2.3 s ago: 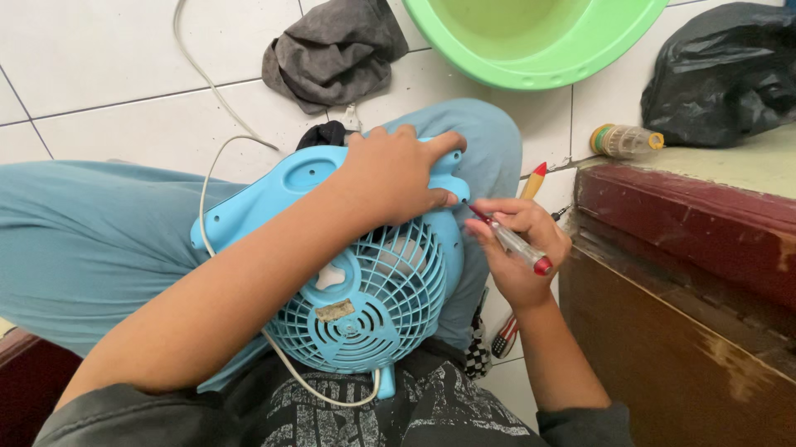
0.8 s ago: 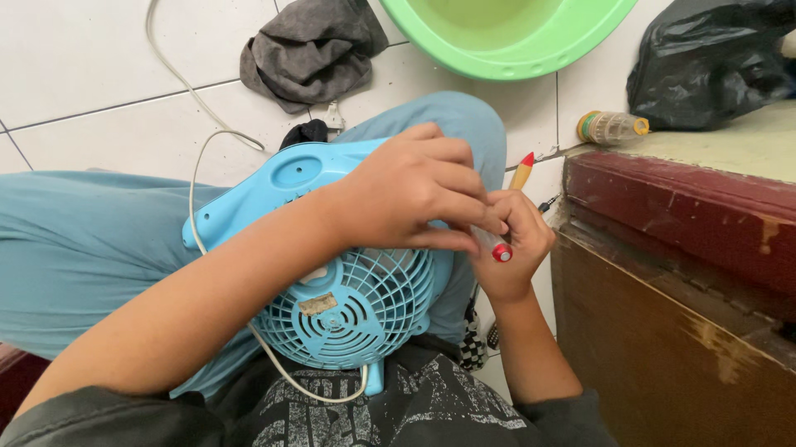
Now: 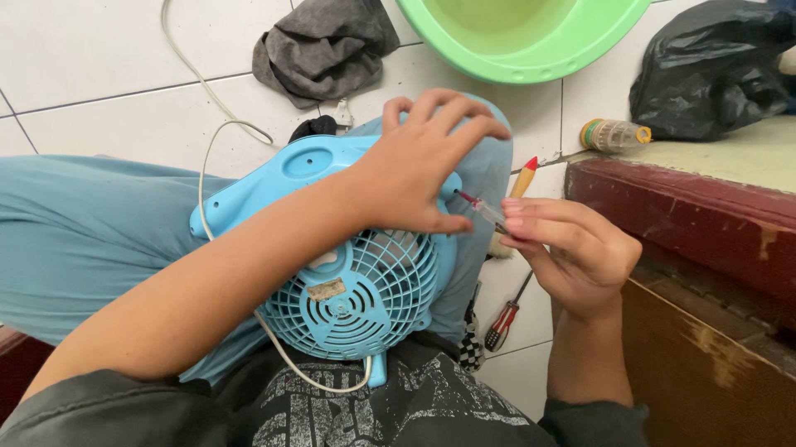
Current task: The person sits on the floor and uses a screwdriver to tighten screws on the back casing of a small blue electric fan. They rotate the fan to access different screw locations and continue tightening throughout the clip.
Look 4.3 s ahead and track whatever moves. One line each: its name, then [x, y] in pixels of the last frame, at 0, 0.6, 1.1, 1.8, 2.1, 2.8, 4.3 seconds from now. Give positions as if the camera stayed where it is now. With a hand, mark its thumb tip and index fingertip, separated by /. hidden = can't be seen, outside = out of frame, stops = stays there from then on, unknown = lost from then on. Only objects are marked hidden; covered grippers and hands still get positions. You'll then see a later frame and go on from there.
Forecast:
clear-handled red screwdriver: [491, 216] [491, 227] [490, 213] [483, 226] [479, 220] [438, 183] [464, 202]
left hand: [460, 216]/[493, 143] [435, 207]/[420, 136] [434, 206]/[409, 139] [430, 206]/[410, 126] [416, 201]/[388, 121] [407, 185]/[372, 108] [432, 202]/[440, 164]
right hand: [499, 229]/[517, 215] [492, 247]/[509, 240] [504, 224]/[510, 204] [489, 246]/[487, 242] [470, 236]/[499, 229] [475, 232]/[464, 211] [479, 238]/[487, 221]

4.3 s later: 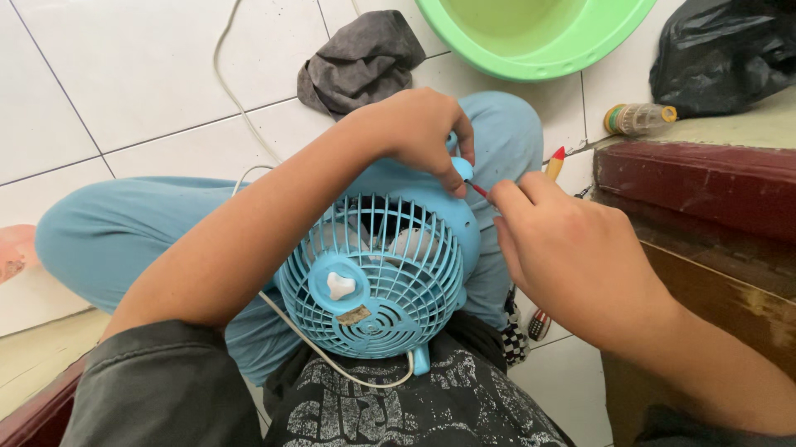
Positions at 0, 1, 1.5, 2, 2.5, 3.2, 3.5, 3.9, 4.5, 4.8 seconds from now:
clear-handled red screwdriver: [484, 194] [467, 183] [458, 178] [474, 180] [477, 194] [499, 240] [488, 231] [475, 224] [464, 209] [461, 206]
left hand: [454, 200]/[461, 164] [448, 191]/[449, 155] [446, 189]/[448, 155] [446, 189]/[445, 156] [423, 187]/[455, 154] [432, 187]/[452, 157] [429, 193]/[449, 170] [433, 215]/[446, 181] [435, 206]/[435, 176] [436, 204]/[436, 176]
right hand: [501, 228]/[507, 210] [493, 213]/[495, 208] [493, 217]/[489, 206] [491, 202]/[497, 191] [517, 236]/[511, 221] [512, 258]/[497, 233] [501, 249]/[485, 228] [492, 246]/[479, 226] [500, 239]/[484, 216] [503, 234]/[482, 212]

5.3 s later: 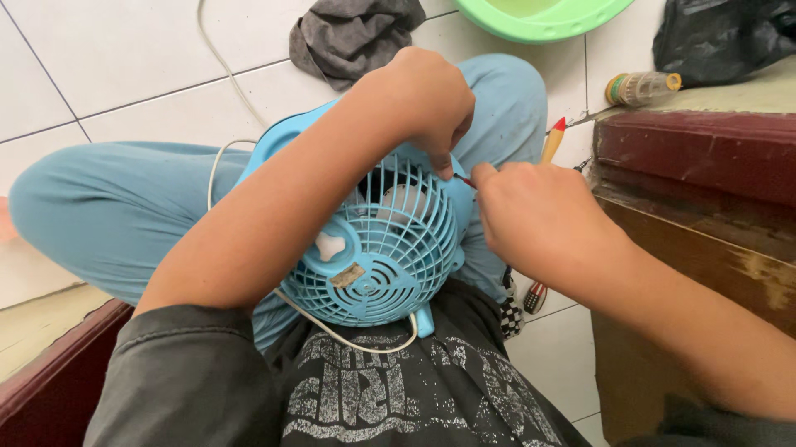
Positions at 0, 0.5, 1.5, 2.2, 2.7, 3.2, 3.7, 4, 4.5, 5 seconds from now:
small blue electric fan: [361, 217] [350, 201] stops
clear-handled red screwdriver: [471, 184] [448, 162] [450, 170] [446, 169] [447, 160] [451, 166] [446, 165] [449, 166] [450, 169] [485, 180]
left hand: [436, 181]/[434, 144] [418, 164]/[414, 125] [414, 166]/[410, 133] [419, 161]/[418, 130] [423, 159]/[420, 132] [419, 160]/[417, 132] [421, 162]/[419, 130] [420, 162]/[416, 131] [418, 163]/[416, 133] [411, 158]/[403, 130]
right hand: [501, 209]/[496, 188] [472, 204]/[464, 161] [453, 177]/[453, 172] [466, 194]/[449, 161] [469, 196]/[464, 177] [473, 201]/[467, 174] [473, 204]/[465, 170] [461, 205]/[469, 181] [454, 176]/[462, 179] [510, 202]/[515, 194]

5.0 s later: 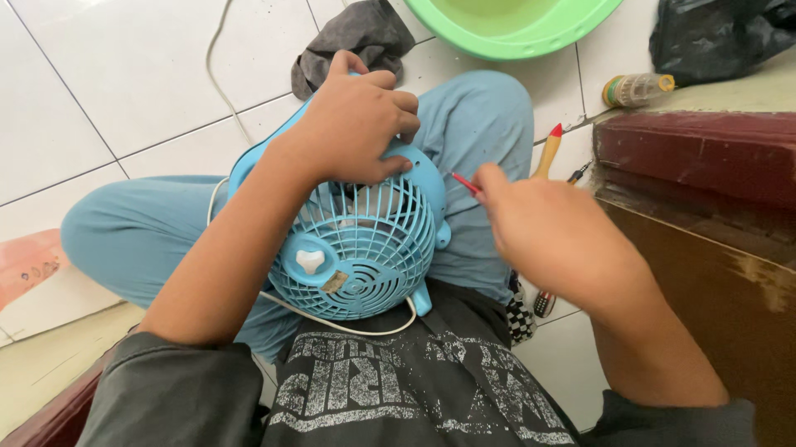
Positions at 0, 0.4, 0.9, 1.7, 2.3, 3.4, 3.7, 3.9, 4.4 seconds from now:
clear-handled red screwdriver: [474, 190] [472, 187] [485, 205] [494, 243] [484, 233] [459, 211] stops
left hand: [402, 172]/[394, 146] [372, 152]/[370, 125] [410, 182]/[422, 141] [432, 198]/[442, 172] [432, 184]/[435, 167] stops
right hand: [499, 210]/[505, 202] [447, 197]/[434, 170] [453, 215]/[452, 183] [497, 250]/[485, 218] [483, 238]/[469, 214] [467, 223]/[468, 215] [481, 241]/[472, 211] [485, 245]/[476, 217] [493, 236]/[472, 199]

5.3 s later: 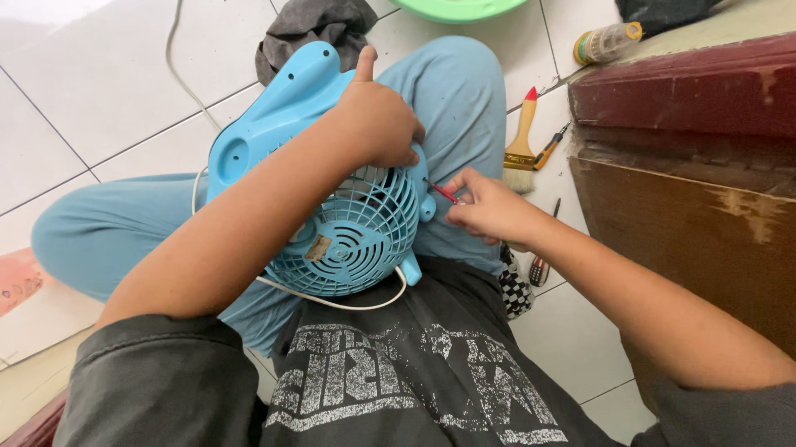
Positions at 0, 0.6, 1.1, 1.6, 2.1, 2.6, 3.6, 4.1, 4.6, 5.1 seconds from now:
clear-handled red screwdriver: [451, 199] [437, 191] [451, 216] [432, 183] [439, 189] [459, 222] [450, 227] [446, 230] [447, 238] [471, 168]
left hand: [408, 165]/[410, 147] [403, 167]/[406, 149] [405, 162]/[414, 156] [411, 177]/[415, 159] [399, 166]/[410, 154] [409, 171]/[414, 162] [417, 179]/[414, 148] [410, 159]/[427, 134] [420, 157]/[426, 154] [413, 163]/[478, 86]
right hand: [451, 217]/[450, 196] [440, 194]/[433, 198] [447, 201]/[426, 202] [470, 207]/[448, 180] [447, 197]/[434, 184] [453, 207]/[431, 202] [439, 234]/[443, 236] [436, 221]/[433, 222] [480, 257]/[475, 241] [440, 175]/[440, 137]

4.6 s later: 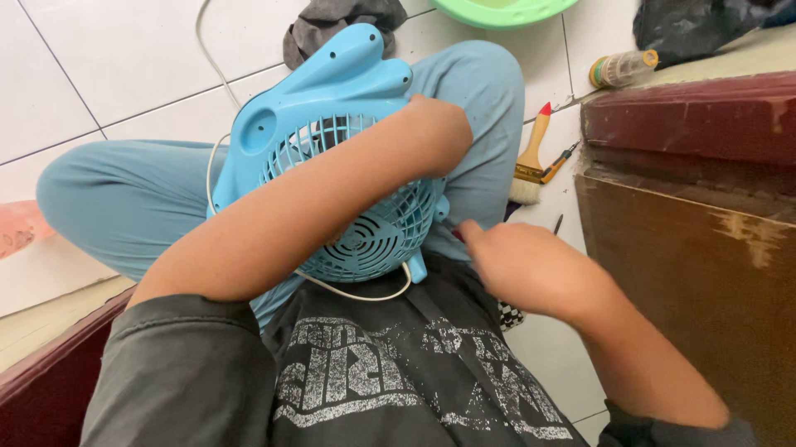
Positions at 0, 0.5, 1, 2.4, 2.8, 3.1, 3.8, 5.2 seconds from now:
small blue electric fan: [333, 171] [349, 180] [346, 181] [343, 176] [365, 150] stops
clear-handled red screwdriver: [456, 233] [486, 169] [491, 178] [495, 168] [534, 146] [565, 128] [579, 114] [548, 87]
left hand: [436, 155]/[442, 153] [434, 155]/[506, 88] [356, 127]/[333, 42] [367, 105]/[350, 27] [504, 99]/[533, 39] [536, 103]/[540, 104] [543, 98]/[546, 94] [488, 66]/[474, 68]
right hand: [487, 255]/[483, 240] [455, 172]/[459, 137] [467, 177]/[471, 148] [474, 168]/[473, 144] [514, 136]/[511, 130] [557, 114]/[561, 105] [571, 102]/[578, 100] [524, 71]/[526, 66]

